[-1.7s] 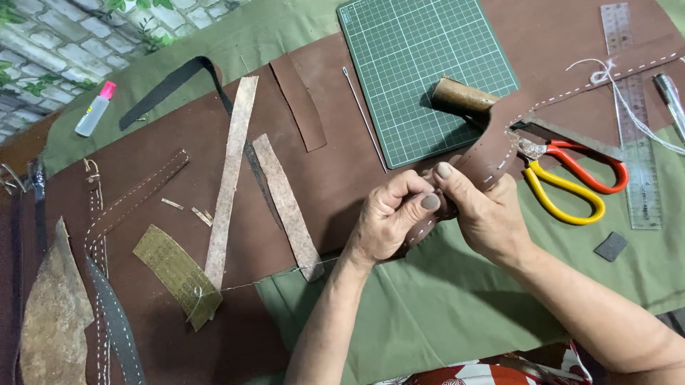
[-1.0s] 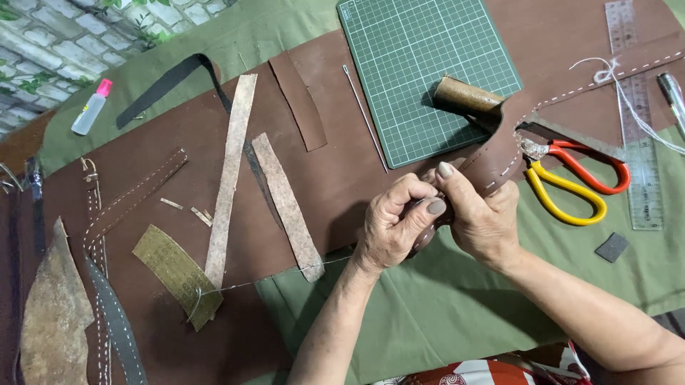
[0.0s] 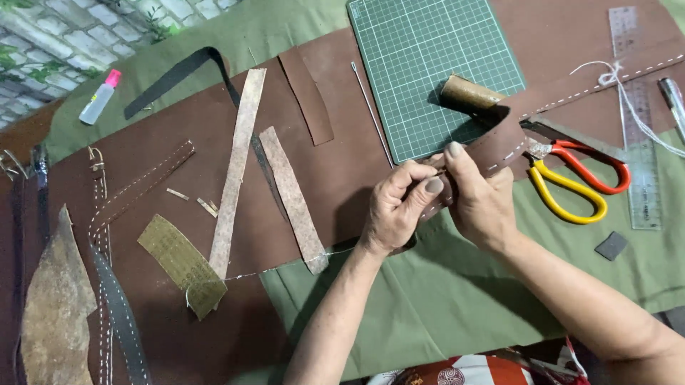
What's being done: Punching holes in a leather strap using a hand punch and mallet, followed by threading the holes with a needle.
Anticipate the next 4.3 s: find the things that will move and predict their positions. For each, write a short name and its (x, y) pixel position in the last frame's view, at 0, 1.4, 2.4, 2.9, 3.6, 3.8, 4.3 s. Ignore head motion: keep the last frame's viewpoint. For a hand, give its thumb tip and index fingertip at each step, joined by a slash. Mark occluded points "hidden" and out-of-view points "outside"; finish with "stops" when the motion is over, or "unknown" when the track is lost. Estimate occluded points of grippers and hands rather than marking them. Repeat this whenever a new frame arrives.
long brown leather strap with white stitching: (499, 145) (484, 150) (484, 148) (483, 154) (483, 155) (481, 156) (485, 160)
wooden-handled stitching awl: hidden (434, 208) (432, 210) (435, 214) (434, 212) (421, 196) (441, 202)
left hand: (439, 180)/(437, 178) (404, 167)/(395, 160) (396, 163)/(385, 158) (397, 164)/(387, 161) (393, 165)/(383, 161) (387, 166)/(379, 161) (403, 189)/(383, 146)
right hand: (446, 149)/(433, 173) (431, 202)/(413, 187) (435, 201)/(415, 192) (438, 203)/(417, 197) (438, 197)/(412, 204) (417, 208)/(409, 193) (444, 187)/(436, 206)

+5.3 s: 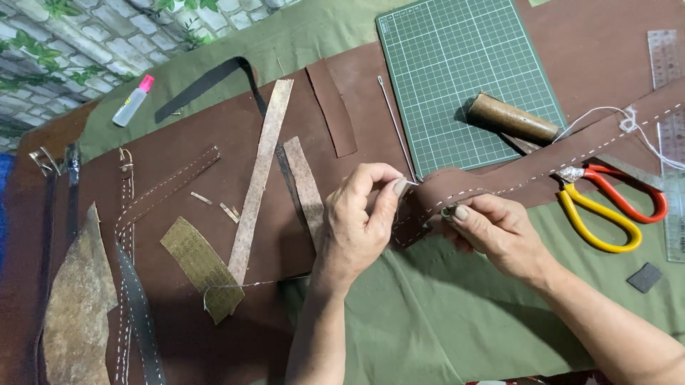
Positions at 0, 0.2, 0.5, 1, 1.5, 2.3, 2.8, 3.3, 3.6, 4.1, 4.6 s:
long brown leather strap with white stitching: (508, 176) (506, 178) (505, 179) (496, 181) (496, 183) (501, 182) stops
wooden-handled stitching awl: (454, 216) (454, 216) (452, 218) hidden hidden (450, 222) (449, 226) (455, 219) (456, 205) (458, 202) (458, 199)
left hand: (400, 183)/(401, 179) (401, 183)/(404, 170) (397, 189)/(401, 184) (393, 187)/(397, 190) (394, 186)/(398, 189) (400, 186)/(405, 186) (396, 184)/(399, 182) (407, 179)/(407, 177) (411, 170)/(415, 166) (434, 183)/(420, 159) (438, 184)/(421, 158)
right hand: (456, 210)/(444, 222) (457, 211)/(445, 223) (457, 214)/(446, 225) (449, 226)/(439, 227) (449, 223)/(447, 212) (457, 217)/(441, 230) (454, 227)/(445, 232) (462, 217)/(475, 213) (451, 211)/(446, 210) (454, 203)/(450, 203) (452, 198)/(452, 195)

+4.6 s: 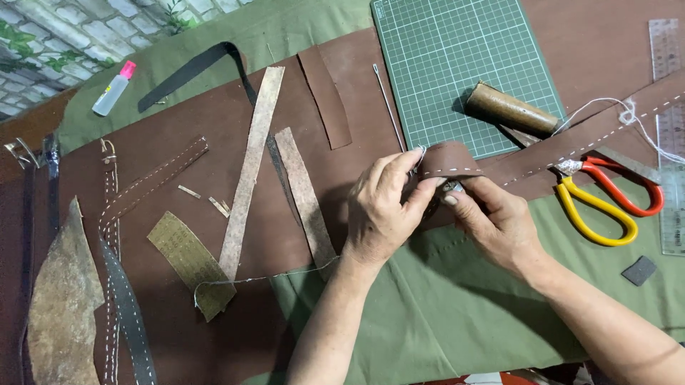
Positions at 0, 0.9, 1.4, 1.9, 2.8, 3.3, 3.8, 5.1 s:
long brown leather strap with white stitching: (501, 170) (494, 171) (480, 170) (376, 139) (385, 164) (410, 149) (411, 150) (412, 170)
wooden-handled stitching awl: (455, 190) (443, 205) (435, 199) (472, 211) (436, 167) (459, 159) (459, 159) (448, 155)
left hand: (436, 175)/(419, 149) (383, 166)/(390, 155) (389, 160)/(393, 148) (372, 158)/(390, 150) (417, 207)/(393, 186) (421, 210)/(390, 171) (392, 185)/(389, 182) (417, 228)/(427, 194)
right hand: (448, 190)/(449, 186) (448, 203)/(429, 209) (434, 208)/(432, 198) (441, 221)/(449, 202) (404, 184)/(410, 159) (426, 171)/(435, 159) (428, 170)/(439, 159) (426, 183)/(439, 135)

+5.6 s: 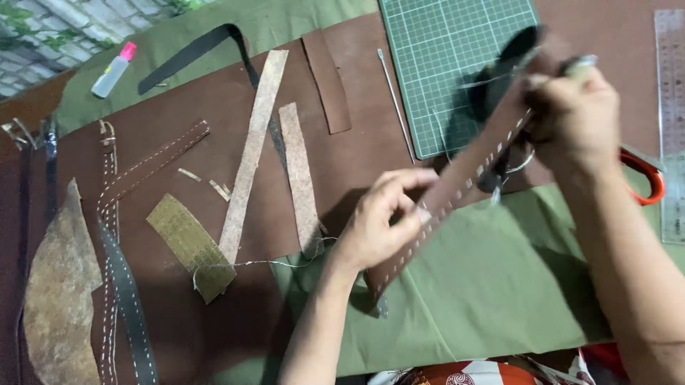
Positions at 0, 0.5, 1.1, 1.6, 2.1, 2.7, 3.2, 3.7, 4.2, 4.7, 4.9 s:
long brown leather strap with white stitching: (487, 144) (514, 140) (514, 111) (509, 114) (478, 106) (491, 105) (493, 106) (498, 115) (498, 123) stops
wooden-handled stitching awl: (578, 71) (537, 111) (494, 152) (469, 170) (443, 198) (446, 188) (444, 188) (448, 188) (447, 191) stops
left hand: (419, 215)/(430, 180) (428, 182)/(436, 175) (405, 178)/(412, 167) (413, 170)/(415, 161) (386, 155)/(386, 149) (403, 166)/(401, 147) (405, 170)/(406, 154) (408, 169)/(411, 154) (413, 174)/(417, 160) (411, 176)/(414, 153) (415, 184)/(410, 156)
right hand: (532, 87)/(552, 81) (630, 55)/(627, 73) (476, 154)/(487, 160) (427, 178)/(445, 180) (437, 198)/(432, 204) (432, 192)/(425, 178) (428, 198)/(420, 176) (427, 196)/(422, 181) (429, 197)/(421, 176) (440, 193)/(421, 195) (446, 193)/(433, 197)

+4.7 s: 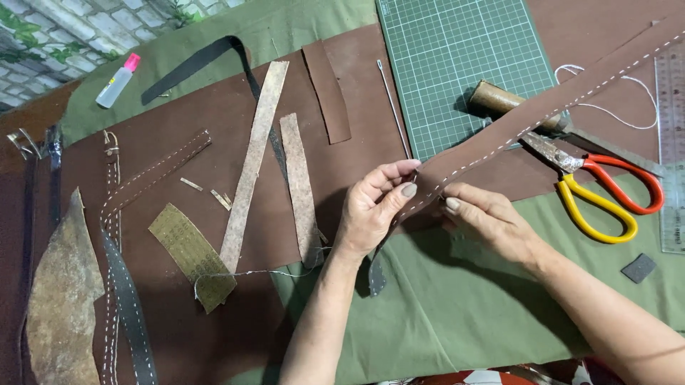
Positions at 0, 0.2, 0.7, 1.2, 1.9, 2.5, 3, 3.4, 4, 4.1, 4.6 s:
wooden-handled stitching awl: (446, 203) (448, 202) (451, 200) (446, 215) (450, 226) (445, 204) (450, 213) (449, 208) (448, 210) (448, 210) (444, 214)
left hand: (416, 186)/(419, 163) (420, 194)/(415, 165) (415, 189)/(411, 182) (416, 194)/(411, 192) (406, 184)/(405, 174) (409, 185)/(406, 178) (413, 192)/(411, 189) (409, 190)/(409, 184) (399, 183)/(401, 181) stops
right hand: (446, 202)/(427, 205) (451, 203)/(438, 207) (454, 206)/(443, 188) (445, 217)/(438, 213) (449, 216)/(425, 198) (439, 217)/(435, 197) (449, 213)/(439, 214) (445, 213)/(436, 206) (442, 213)/(435, 213) (440, 212)/(435, 211) (432, 216)/(431, 212)

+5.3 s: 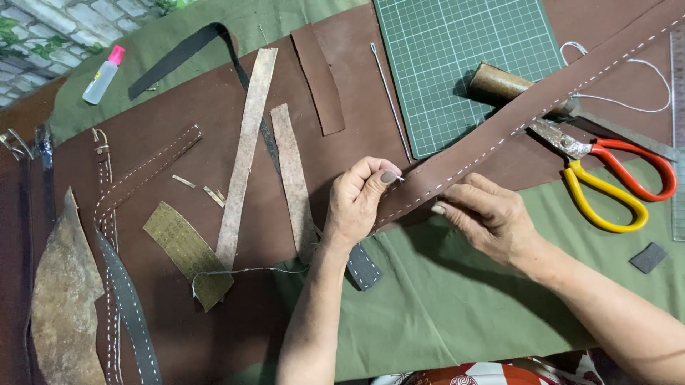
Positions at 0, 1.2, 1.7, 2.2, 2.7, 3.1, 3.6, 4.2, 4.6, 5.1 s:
long brown leather strap with white stitching: (501, 125) (505, 119) (510, 122) (510, 122) (516, 138) (515, 142) (487, 125) (470, 74) (468, 68) (469, 79)
wooden-handled stitching awl: (443, 202) (446, 209) (451, 194) (454, 193) (442, 188) (448, 212) (451, 218) (433, 189) (441, 197) (435, 200)
left hand: (391, 168)/(398, 172) (392, 177)/(397, 181) (400, 165)/(404, 159) (431, 183)/(410, 155) (396, 169)/(400, 158) (395, 170)/(396, 143) (379, 167)/(396, 168) (393, 166)/(400, 145) (392, 167)/(397, 147) (387, 163)/(399, 150)
right hand: (435, 206)/(435, 203) (436, 207)/(426, 200) (440, 201)/(437, 188) (439, 195)/(435, 181) (432, 200)/(429, 179) (441, 195)/(428, 198) (440, 203)/(426, 202) (431, 208)/(424, 183) (436, 207)/(429, 191) (433, 207)/(428, 191)

